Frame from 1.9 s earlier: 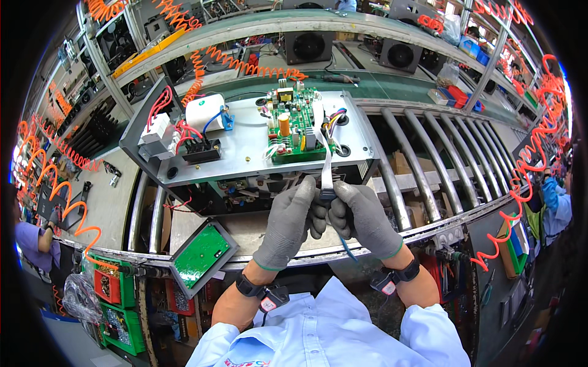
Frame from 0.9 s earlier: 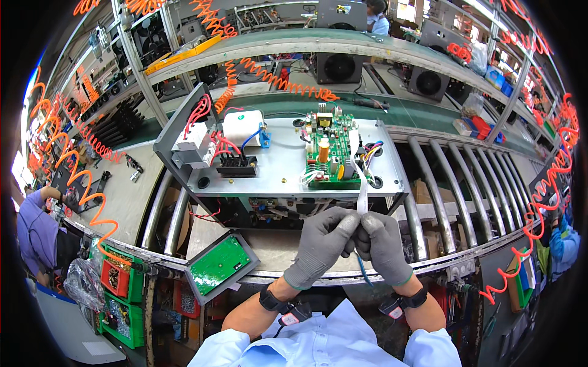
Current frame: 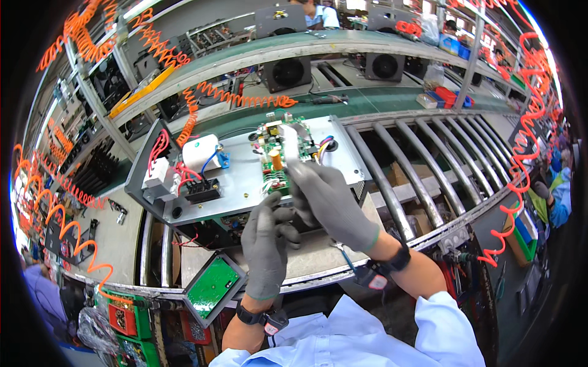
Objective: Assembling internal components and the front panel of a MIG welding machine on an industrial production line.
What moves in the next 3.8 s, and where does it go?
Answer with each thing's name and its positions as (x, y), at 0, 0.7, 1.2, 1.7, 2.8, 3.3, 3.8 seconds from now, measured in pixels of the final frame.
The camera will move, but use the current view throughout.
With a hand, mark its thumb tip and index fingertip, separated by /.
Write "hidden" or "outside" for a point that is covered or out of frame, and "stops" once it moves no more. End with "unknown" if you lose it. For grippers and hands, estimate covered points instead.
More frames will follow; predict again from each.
gray flat ribbon cable: (291, 151) (287, 174) stops
blue-handled cutting pliers: (345, 256) (345, 256) (345, 256) (345, 256) (364, 242) (340, 194) (278, 151)
red and black wire with white connector: (253, 151) (253, 151) (253, 148) (248, 148) (253, 164) (252, 160) (251, 159)
left hand: (270, 211)/(282, 197) (242, 186)/(242, 175) (252, 153)/(257, 145) (246, 145)/(247, 143) (257, 169)/(255, 164) (253, 164)/(249, 161) (245, 161)/(255, 163)
right hand: (291, 166)/(291, 192) (358, 243)/(363, 247) (395, 250)/(396, 251) (386, 251)/(389, 251) (362, 240)/(357, 236) (319, 180)/(313, 189) (254, 163)/(267, 179)

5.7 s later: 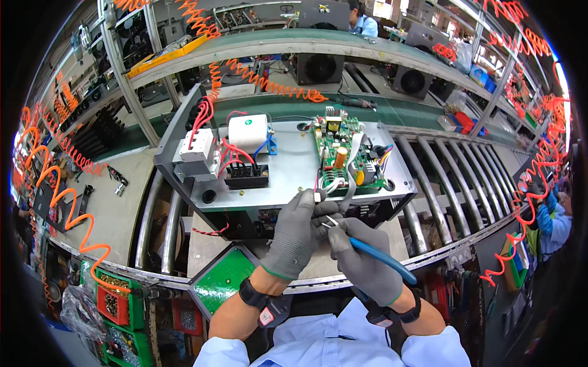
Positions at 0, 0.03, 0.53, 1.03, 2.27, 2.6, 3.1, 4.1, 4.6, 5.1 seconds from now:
blue-handled cutting pliers: (360, 245) (362, 245) (361, 228) (358, 206) (357, 208) (348, 219) (360, 213) (354, 218) (358, 216) (355, 212)
right hand: (335, 232)/(331, 235) (336, 234)/(332, 237) (336, 218)/(337, 226) (333, 206)/(333, 215) (331, 207)/(334, 214) (325, 209)/(332, 217) (333, 207)/(333, 211) (331, 208)/(331, 214) (334, 207)/(334, 214) (329, 207)/(331, 211)

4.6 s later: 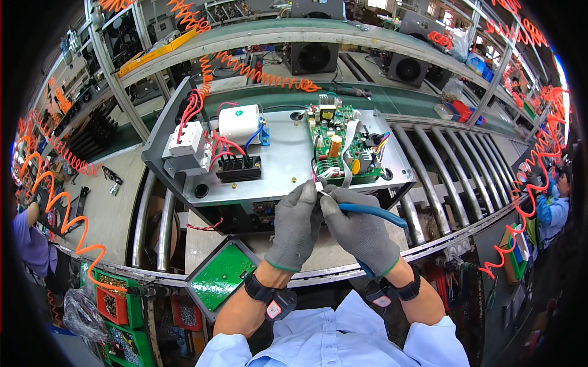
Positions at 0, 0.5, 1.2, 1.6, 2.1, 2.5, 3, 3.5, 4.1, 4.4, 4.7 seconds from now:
blue-handled cutting pliers: (352, 207) (351, 207) (353, 210) (381, 220) (408, 273) (445, 277) (466, 291) (482, 258) (485, 256) stops
red and black wire with white connector: (315, 175) (315, 176) (313, 174) (313, 150) hidden hidden hidden (300, 151) (298, 143) (295, 136) (298, 140)
left hand: (308, 182)/(325, 181) (309, 183)/(324, 181) (315, 187)/(321, 189) (304, 162)/(297, 164) (267, 149)/(268, 147) (267, 132)/(267, 131) (270, 131)/(269, 121) (293, 161)/(288, 157) (295, 145)/(282, 146) (293, 136)/(288, 129) (293, 139)/(288, 135)
right hand: (327, 198)/(328, 205) (322, 198)/(325, 203) (326, 206)/(328, 210) (352, 226)/(354, 237) (410, 265)/(409, 267) (447, 278)/(446, 281) (468, 288)/(463, 290) (489, 255)/(485, 249) (502, 265)/(506, 258) (444, 198)/(441, 190) (422, 146)/(415, 139)

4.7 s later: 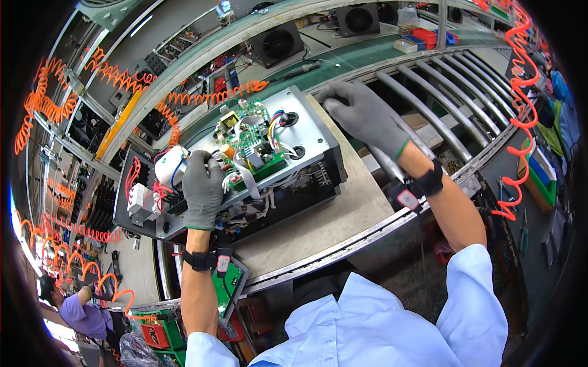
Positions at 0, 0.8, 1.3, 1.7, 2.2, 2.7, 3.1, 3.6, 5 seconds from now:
loose pink wire: hidden (281, 135) (286, 124) (312, 87) hidden hidden hidden hidden hidden
left hand: (211, 160)/(208, 158) (215, 161)/(211, 159) (216, 162)/(213, 162) (214, 164)/(213, 163) (201, 167)/(200, 156) (193, 163)/(190, 151) (252, 136)/(249, 129) (272, 133)/(267, 128) (265, 134)/(262, 133)
right hand: (331, 103)/(325, 99) (279, 133)/(284, 127) (282, 125)/(294, 122) (322, 56)/(332, 62) (432, 182)/(444, 178) (455, 212)/(457, 206) (459, 220)/(467, 216) (465, 236)/(478, 231) (499, 193)/(504, 188)

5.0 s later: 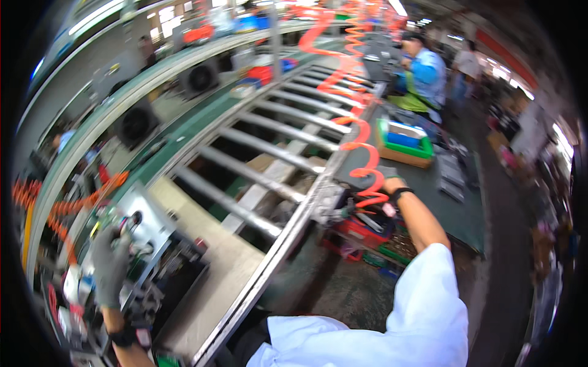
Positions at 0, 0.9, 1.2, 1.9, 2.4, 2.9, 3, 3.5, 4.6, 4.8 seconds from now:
blue-handled cutting pliers: hidden (398, 163) (176, 249) (140, 265) (132, 276) (122, 280) (123, 279) (149, 269) (142, 271) (142, 268)
left hand: (124, 238)/(123, 236) (135, 230)/(135, 234) (134, 227)/(136, 229) (133, 227)/(137, 224) (134, 227)/(135, 226) (135, 227)/(135, 224) (135, 226)/(136, 225) (135, 226)/(134, 225) (135, 222)/(134, 231) (134, 222)/(134, 233)
right hand: (366, 182)/(370, 175) (435, 132)/(408, 119) (211, 268)/(197, 218) (167, 283)/(183, 243) (155, 294)/(183, 266) (141, 290)/(174, 282) (140, 291)/(175, 280) (169, 291)/(180, 261) (158, 296)/(184, 266) (159, 293)/(183, 262)

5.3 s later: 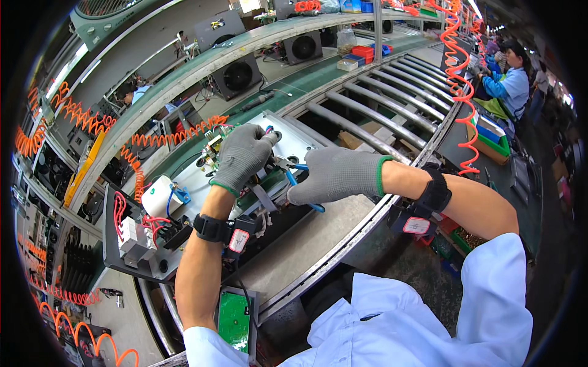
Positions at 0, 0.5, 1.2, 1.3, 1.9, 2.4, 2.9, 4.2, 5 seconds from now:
blue-handled cutting pliers: (292, 171) (296, 179) (293, 175) (293, 174) (290, 170) (292, 178) (290, 181) (454, 230) (477, 157)
multicolored wire bundle: (269, 131) (268, 131) (268, 132) (268, 132) (268, 133) (268, 132) (267, 131) (274, 113) hidden
left hand: (276, 135)/(266, 149) (275, 133)/(265, 148) (261, 132)/(258, 142) (271, 135)/(265, 145) (269, 134)/(267, 147) (270, 134)/(268, 145) (268, 131)/(263, 144) (265, 99)/(260, 91) (315, 123)/(310, 95)
right hand: (299, 199)/(330, 190) (298, 207)/(319, 186) (293, 211)/(310, 185) (295, 213)/(312, 181) (293, 202)/(327, 191) (297, 210)/(320, 196) (293, 209)/(308, 186) (461, 215)/(454, 218) (471, 159)/(476, 154)

